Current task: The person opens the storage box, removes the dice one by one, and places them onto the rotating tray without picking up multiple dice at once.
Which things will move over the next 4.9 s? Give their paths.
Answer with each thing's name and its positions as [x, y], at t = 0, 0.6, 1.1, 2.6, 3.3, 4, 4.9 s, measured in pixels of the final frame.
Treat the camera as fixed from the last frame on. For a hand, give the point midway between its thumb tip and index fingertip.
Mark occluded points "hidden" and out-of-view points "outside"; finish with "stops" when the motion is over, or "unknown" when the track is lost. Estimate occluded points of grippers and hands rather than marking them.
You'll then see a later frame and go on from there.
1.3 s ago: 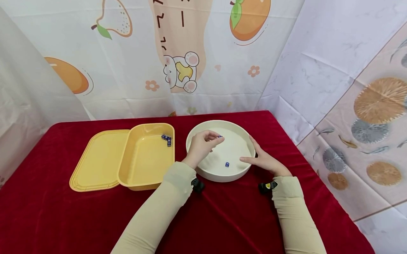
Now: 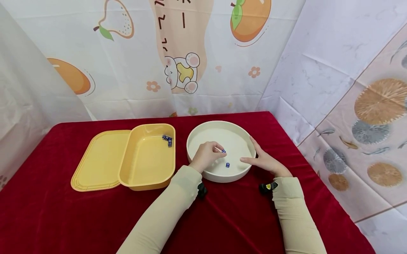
left hand: [224, 154] [223, 158] [222, 158] [221, 128] [180, 114] [164, 130] [161, 135]

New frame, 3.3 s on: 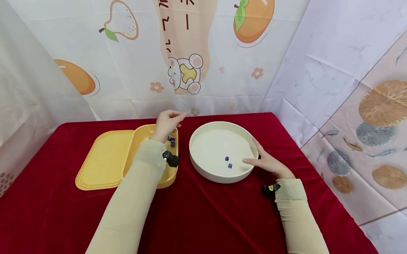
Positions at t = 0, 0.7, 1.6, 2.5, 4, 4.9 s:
small blue die: [169, 138] [169, 138] [169, 137] [166, 138] [168, 126] [186, 117]
left hand: [183, 114] [167, 130] [164, 135] [166, 140] [167, 126] [186, 117]

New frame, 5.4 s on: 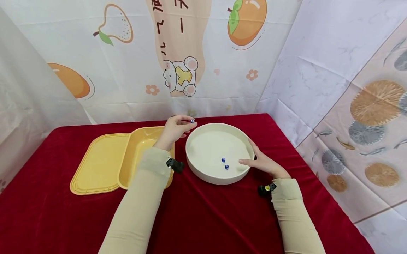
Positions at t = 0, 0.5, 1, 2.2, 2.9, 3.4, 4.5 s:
small blue die: [192, 121] [204, 130] [209, 138] [215, 147] [216, 150] [215, 152] [214, 154]
left hand: [193, 121] [204, 131] [210, 140] [215, 151] [215, 153] [215, 154] [212, 139]

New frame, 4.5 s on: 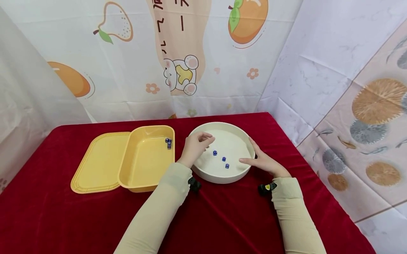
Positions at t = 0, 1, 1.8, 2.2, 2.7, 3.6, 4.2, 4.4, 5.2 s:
left hand: [212, 138] [201, 121] [180, 115] [169, 119] [166, 127] [163, 136] [165, 140] stops

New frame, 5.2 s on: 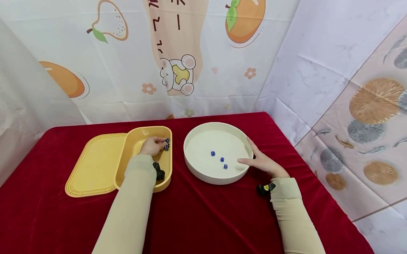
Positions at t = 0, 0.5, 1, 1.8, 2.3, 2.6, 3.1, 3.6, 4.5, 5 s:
small blue die: [167, 141] [167, 142] [167, 145] hidden hidden hidden hidden [165, 127] [177, 114] [197, 122]
left hand: [163, 143] [162, 144] [163, 145] [166, 145] [166, 146] [165, 141] [165, 136] [164, 127] [178, 114] [198, 122]

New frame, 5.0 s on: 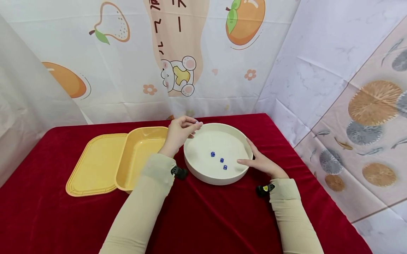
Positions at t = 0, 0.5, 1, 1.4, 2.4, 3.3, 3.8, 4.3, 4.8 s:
small blue die: [197, 123] [207, 134] [215, 146] [218, 152] [217, 157] [217, 163] stops
left hand: [198, 123] [209, 136] [216, 147] [219, 155] [218, 161] [219, 158] [216, 146] [213, 134] [189, 123]

